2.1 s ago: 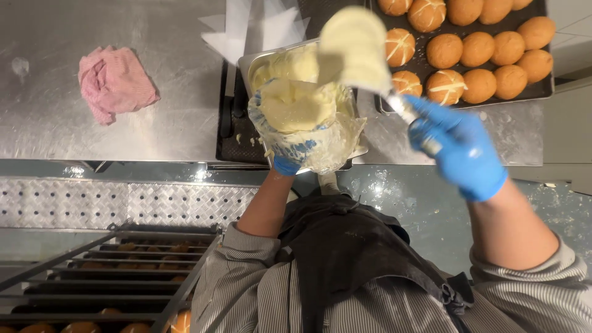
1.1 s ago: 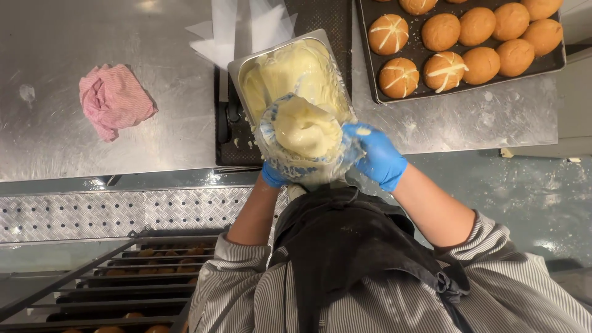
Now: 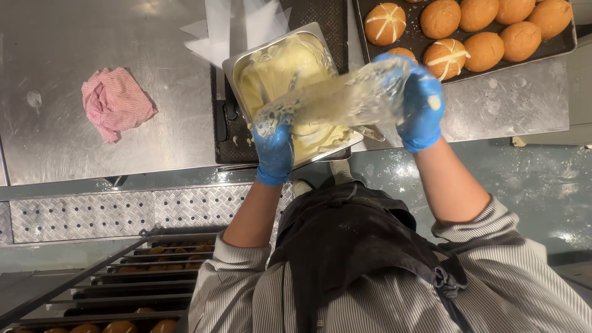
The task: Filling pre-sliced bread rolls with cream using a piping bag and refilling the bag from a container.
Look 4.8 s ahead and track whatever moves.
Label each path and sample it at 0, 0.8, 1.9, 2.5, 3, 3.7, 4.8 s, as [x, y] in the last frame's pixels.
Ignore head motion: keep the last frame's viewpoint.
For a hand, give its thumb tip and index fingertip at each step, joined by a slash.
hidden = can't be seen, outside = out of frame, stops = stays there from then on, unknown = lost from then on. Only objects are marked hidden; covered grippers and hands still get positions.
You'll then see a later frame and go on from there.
clear piping bag of cream: [333, 100] [340, 115] [364, 113] [395, 123] [445, 122] [562, 156] [532, 137]
round sliced bread roll: [440, 19] [440, 19] [440, 19] [440, 19] [440, 19] [432, 26] [472, 128]
left hand: [288, 115]/[289, 104] [317, 111]/[320, 98] [235, 151]/[228, 140] [245, 148]/[239, 135] [319, 119]/[313, 102] [411, 57]/[408, 18] [442, 156]/[441, 137]
right hand: [405, 78]/[385, 84] [330, 125]/[323, 81] [362, 98]/[354, 115] [430, 88]/[416, 109] [490, 114]/[473, 107] outside/[585, 145] [570, 121]/[553, 124]

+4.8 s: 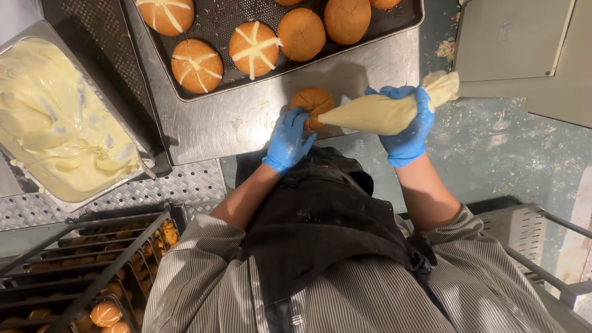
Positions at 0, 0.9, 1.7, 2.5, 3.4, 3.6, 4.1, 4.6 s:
clear piping bag of cream: [387, 111] [360, 92] [357, 98] [362, 111] [394, 113] [422, 106] [383, 115] [370, 118]
round sliced bread roll: [312, 107] [314, 107] [319, 105] [323, 113] [331, 111] [319, 116] stops
left hand: [313, 136]/[306, 114] [293, 120]/[304, 93] [292, 133]/[299, 113] [302, 126]/[303, 110] [307, 114]/[327, 95] [295, 126]/[310, 109] [299, 142]/[300, 115] [289, 133]/[299, 104]
right hand: [423, 89]/[407, 94] [358, 81]/[354, 87] [362, 88]/[358, 76] [358, 107]/[356, 107] [399, 103]/[393, 103] [472, 83]/[446, 90] [403, 110]/[391, 116] [374, 116]/[368, 117]

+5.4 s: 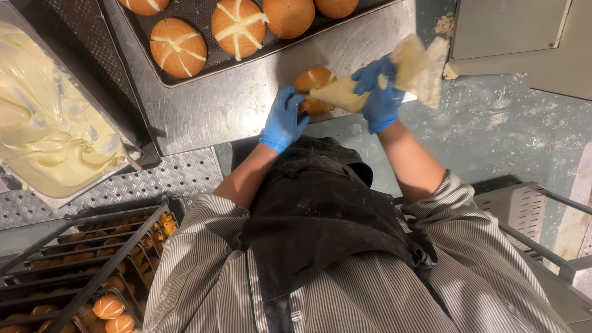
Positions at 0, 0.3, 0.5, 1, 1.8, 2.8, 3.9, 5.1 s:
clear piping bag of cream: [375, 85] [365, 76] [384, 71] [428, 93] [451, 125] [351, 128] [317, 90] [321, 94]
round sliced bread roll: [315, 91] [315, 86] [315, 86] [328, 83] outside hidden outside outside
round sliced bread roll: hidden hidden hidden outside outside hidden [232, 95] [217, 106]
left hand: [306, 117]/[300, 97] [311, 124]/[295, 102] [312, 120]/[305, 108] [327, 98]/[319, 91] outside unknown
right hand: [383, 73]/[379, 69] [365, 68]/[362, 55] [390, 61]/[388, 49] [469, 82]/[440, 75] [498, 118]/[468, 112] [381, 113]/[360, 113] [320, 76]/[308, 89] [313, 85]/[306, 87]

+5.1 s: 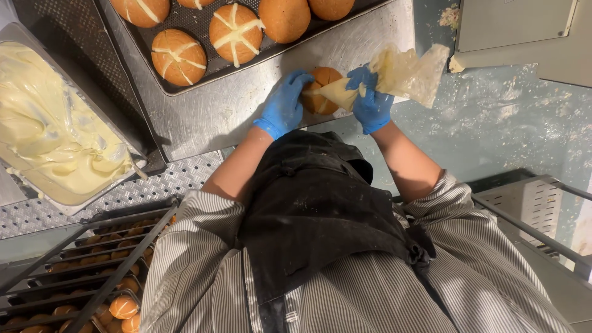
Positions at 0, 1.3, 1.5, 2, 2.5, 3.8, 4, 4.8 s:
clear piping bag of cream: [375, 83] [365, 96] [367, 95] [416, 84] [366, 102] [387, 80] [370, 83] [428, 94]
round sliced bread roll: [322, 91] [318, 96] [321, 95] [310, 106] [311, 105] [322, 87] [319, 88] [327, 83]
left hand: [294, 103]/[311, 79] [293, 120]/[299, 93] [290, 108]/[299, 86] [286, 123]/[295, 105] [290, 132]/[291, 106] [311, 116]/[304, 92] [310, 115]/[303, 94] [329, 102]/[320, 88]
right hand: [366, 74]/[358, 77] [358, 87]/[349, 91] [358, 85]/[348, 92] [451, 58]/[426, 63] [364, 98]/[359, 102] [394, 73]/[379, 80] [363, 72]/[354, 79] [475, 75]/[442, 77]

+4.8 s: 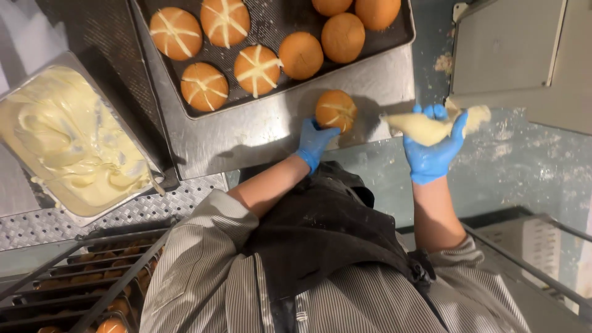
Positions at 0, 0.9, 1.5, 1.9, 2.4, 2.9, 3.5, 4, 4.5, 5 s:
clear piping bag of cream: [431, 127] [446, 141] [454, 136] [432, 116] [395, 121] [378, 112] [376, 113] [381, 117] [387, 118] [383, 112]
round sliced bread roll: [336, 111] [267, 4] [267, 4] [267, 4] [267, 4] hidden hidden hidden hidden hidden
round sliced bread roll: hidden outside [294, 23] [310, 118] [322, 116] [328, 116] [333, 118] [336, 120] stops
left hand: [338, 129]/[330, 116] outside [298, 47]/outside [316, 140]/[307, 101] [321, 141]/[318, 114] [324, 145]/[318, 123] [308, 133]/[321, 111] [312, 139]/[324, 123] [314, 129]/[330, 112] [316, 129]/[330, 104]
right hand: [472, 113]/[443, 113] [486, 133]/[459, 131] [495, 131]/[471, 129] [467, 100]/[441, 103] [414, 106]/[399, 108] [371, 107]/[358, 115] [364, 107]/[356, 114] [371, 109]/[360, 118] [377, 108]/[366, 116] [374, 103]/[364, 108]

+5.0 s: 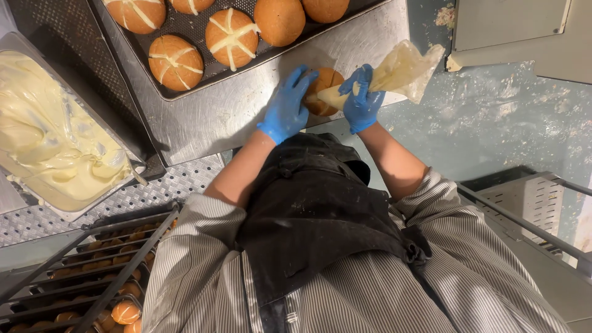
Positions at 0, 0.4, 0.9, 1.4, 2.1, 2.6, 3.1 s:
clear piping bag of cream: [372, 81] [375, 83] [381, 92] [384, 93] [395, 90] [356, 114] [422, 99]
round sliced bread roll: [323, 91] [326, 98] [330, 98] [331, 99] [317, 113] [317, 110] [325, 112]
left hand: [299, 106]/[311, 75] [299, 120]/[312, 99] [306, 104]/[323, 84] [306, 97]/[324, 71] [296, 129]/[300, 111] [302, 130]/[301, 111] [319, 134]/[311, 112]
right hand: [361, 71]/[351, 78] [366, 70]/[354, 83] [368, 80]/[361, 87] [368, 79]/[359, 87] [401, 81]/[385, 89] [327, 114]/[325, 120] [435, 89]/[413, 98]

